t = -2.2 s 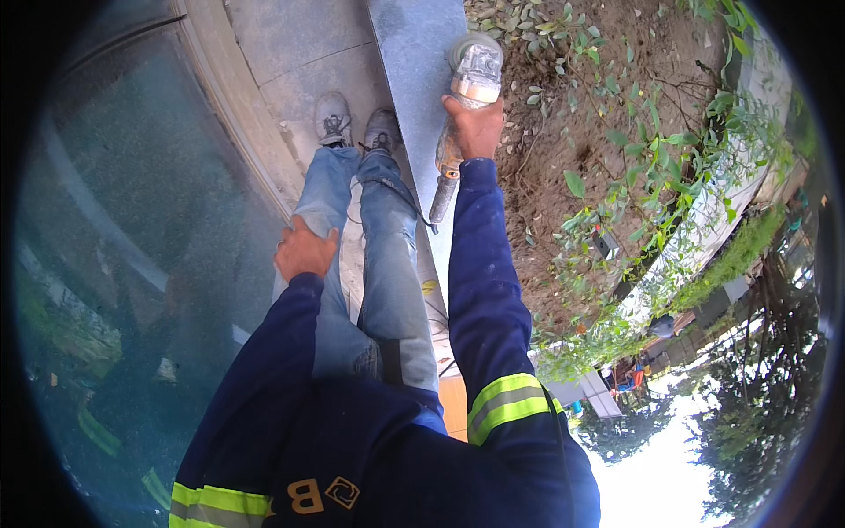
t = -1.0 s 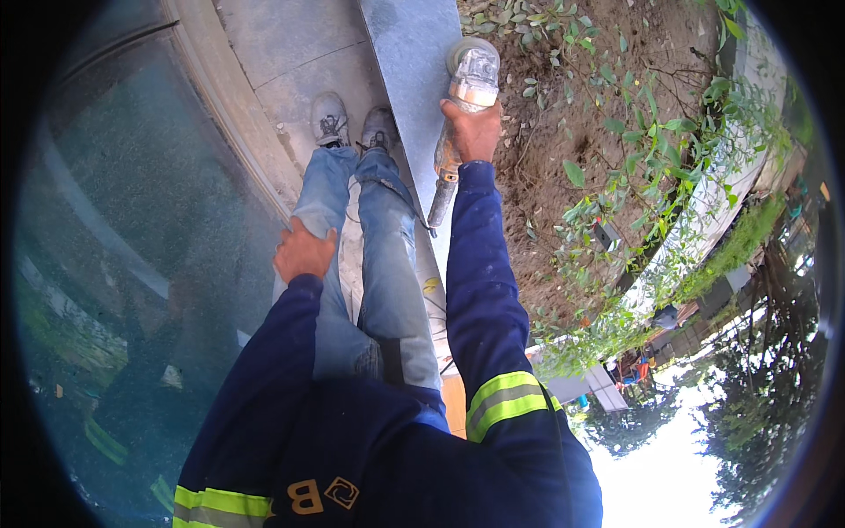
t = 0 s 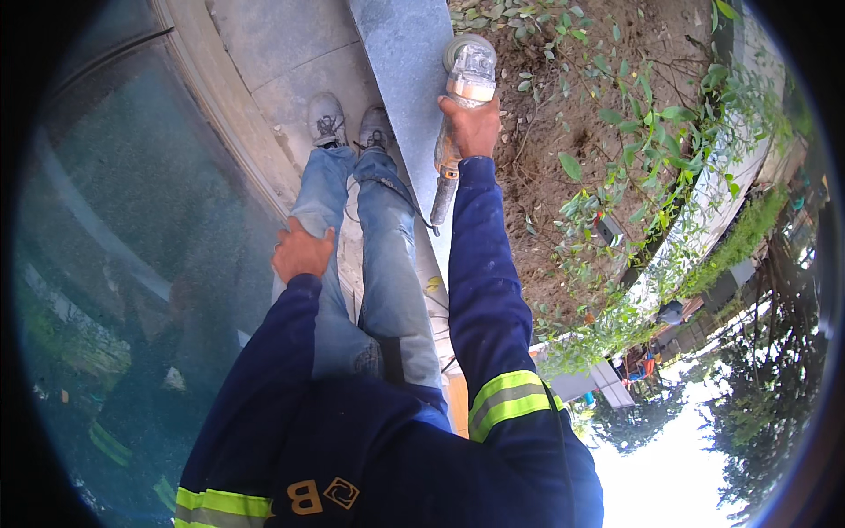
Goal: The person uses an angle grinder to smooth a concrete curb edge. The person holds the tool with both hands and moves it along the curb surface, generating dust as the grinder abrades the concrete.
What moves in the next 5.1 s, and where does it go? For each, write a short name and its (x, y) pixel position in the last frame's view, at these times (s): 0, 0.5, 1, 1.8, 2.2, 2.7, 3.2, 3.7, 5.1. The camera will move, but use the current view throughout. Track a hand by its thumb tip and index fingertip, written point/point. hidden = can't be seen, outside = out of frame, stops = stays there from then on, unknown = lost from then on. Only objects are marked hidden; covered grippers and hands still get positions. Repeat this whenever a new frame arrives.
dusty corded angle grinder: (469, 96) (471, 95) (478, 94) (473, 103) (463, 98) (414, 119) (431, 96) (448, 107) (424, 94)
right hand: (443, 102)/(477, 99) (444, 99)/(479, 96) (451, 96)/(482, 90) (440, 103)/(472, 99) (431, 99)/(464, 96) (393, 132)/(429, 117) (406, 104)/(446, 96) (421, 116)/(457, 109) (400, 105)/(440, 96)

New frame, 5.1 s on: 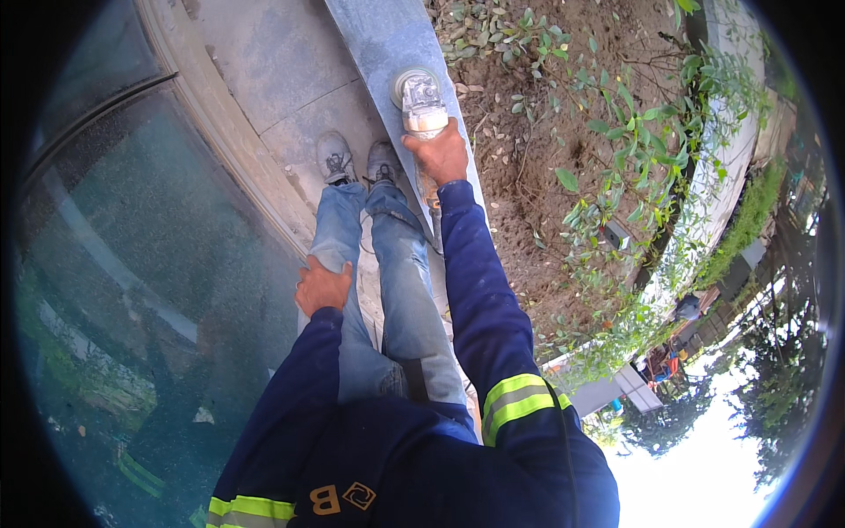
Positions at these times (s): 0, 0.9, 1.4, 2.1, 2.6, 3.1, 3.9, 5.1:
dusty corded angle grinder: (426, 127) (445, 147) (429, 139) (450, 141) (432, 134) (430, 112) (427, 134) (451, 137)
right hand: (406, 139)/(441, 127) (420, 155)/(453, 145) (408, 153)/(443, 140) (427, 150)/(460, 139) (410, 146)/(445, 133) (410, 127)/(446, 114) (403, 147)/(438, 134) (426, 147)/(458, 133)

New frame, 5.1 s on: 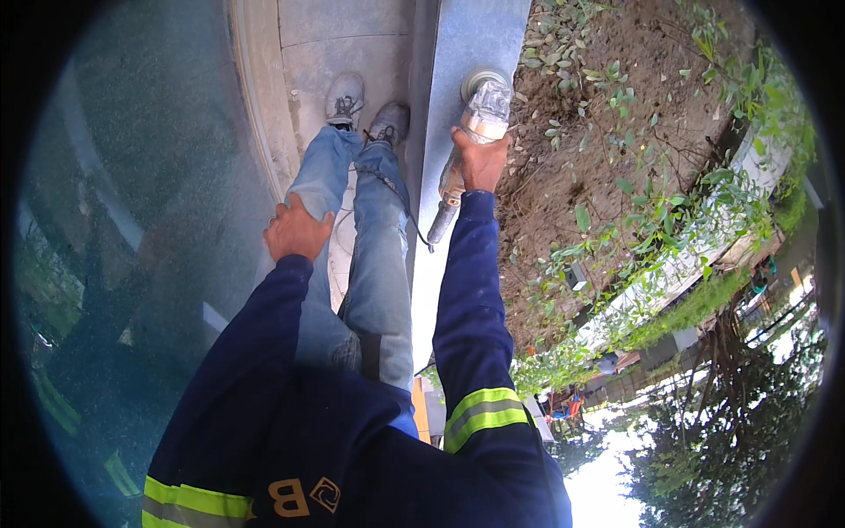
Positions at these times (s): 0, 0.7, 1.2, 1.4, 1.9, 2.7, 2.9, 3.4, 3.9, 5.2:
dusty corded angle grinder: (482, 129) (472, 126) (483, 125) (472, 109) (479, 122) (470, 113) (490, 104) (471, 98) (476, 124) (484, 112)
right hand: (456, 128)/(488, 128) (447, 128)/(480, 127) (456, 125)/(488, 122) (445, 113)/(481, 112) (451, 123)/(485, 121) (444, 117)/(481, 114) (463, 106)/(497, 107) (444, 103)/(483, 101) (450, 126)/(484, 123) (457, 115)/(491, 113)

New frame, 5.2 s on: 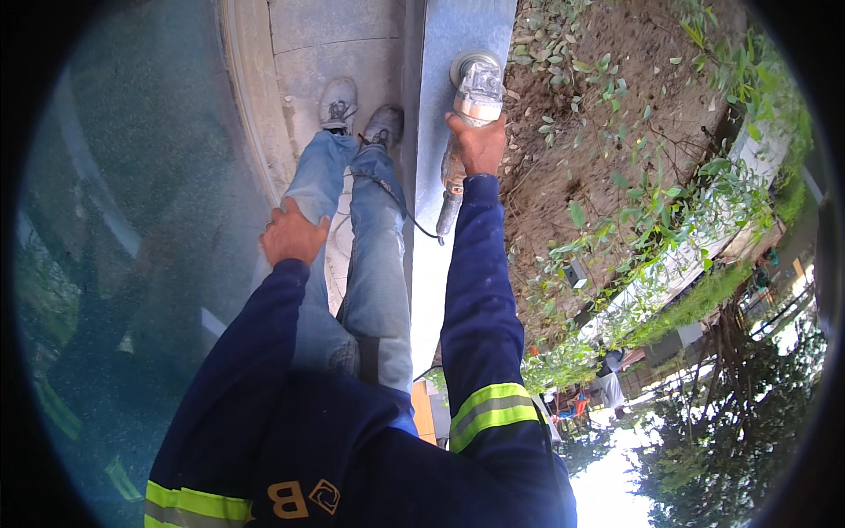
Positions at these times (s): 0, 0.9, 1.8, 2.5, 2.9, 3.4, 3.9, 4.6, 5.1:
dusty corded angle grinder: (477, 112) (473, 83) (478, 86) (475, 90) (476, 66) (462, 90) (462, 97) (464, 93) (460, 106)
right hand: (449, 116)/(484, 113) (445, 86)/(482, 86) (448, 88)/(483, 85) (447, 93)/(481, 87) (447, 70)/(484, 68) (434, 98)/(472, 93) (435, 104)/(470, 98) (436, 100)/(474, 94) (434, 112)/(471, 105)

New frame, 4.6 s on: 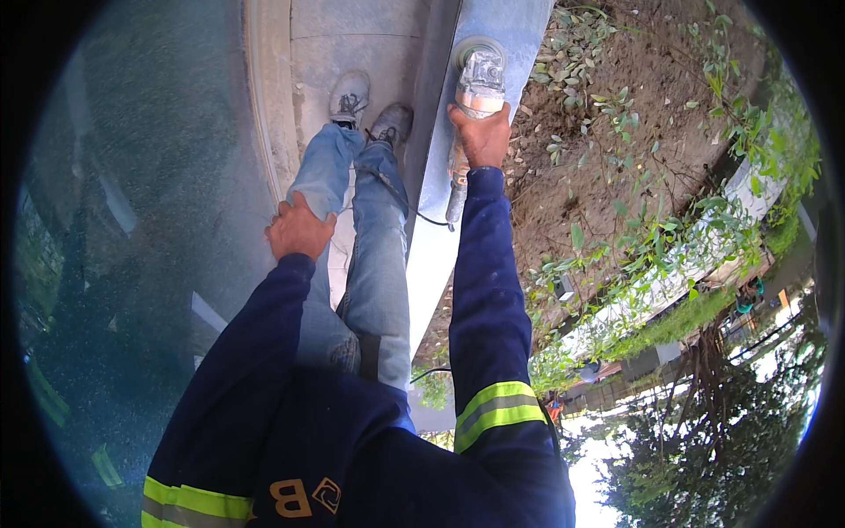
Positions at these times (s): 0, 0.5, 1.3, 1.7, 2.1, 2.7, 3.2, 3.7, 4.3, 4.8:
dusty corded angle grinder: (479, 104) (474, 116) (486, 100) (471, 115) (483, 119) (478, 117) (489, 117) (501, 102) (497, 97) (498, 84)
right hand: (452, 108)/(488, 105) (448, 120)/(484, 117) (457, 103)/(492, 103) (445, 120)/(482, 118) (455, 120)/(491, 117) (451, 118)/(487, 117) (461, 116)/(495, 116) (473, 100)/(506, 103) (468, 95)/(503, 98) (470, 86)/(505, 87)

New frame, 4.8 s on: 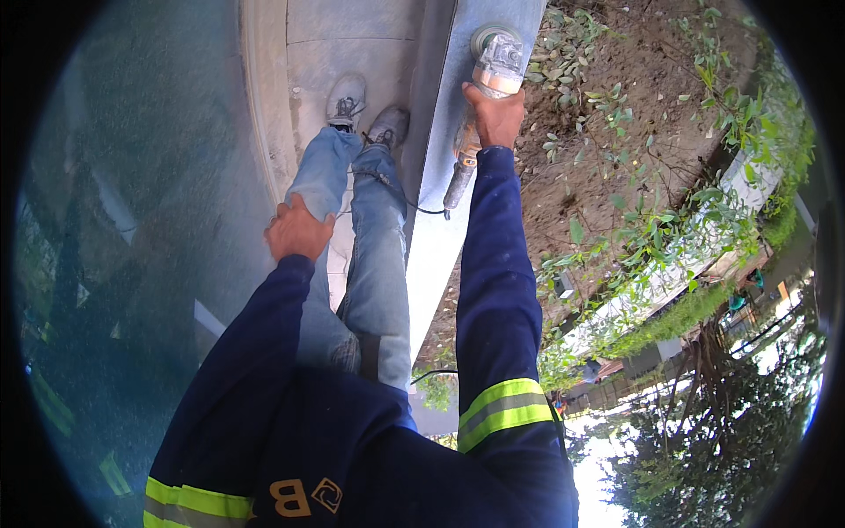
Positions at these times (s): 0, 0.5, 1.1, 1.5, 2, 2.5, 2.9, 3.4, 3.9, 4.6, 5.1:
dusty corded angle grinder: (495, 84) (495, 77) (496, 77) (481, 72) (478, 75) (479, 90) (501, 76) (502, 68) (502, 60) (502, 66) (504, 52)
right hand: (468, 86)/(502, 87) (467, 78)/(501, 81) (466, 79)/(502, 81) (450, 79)/(491, 81) (451, 81)/(489, 82) (453, 92)/(488, 92) (471, 78)/(505, 79) (473, 67)/(507, 69) (473, 60)/(507, 65) (474, 66)/(508, 68) (475, 53)/(510, 56)

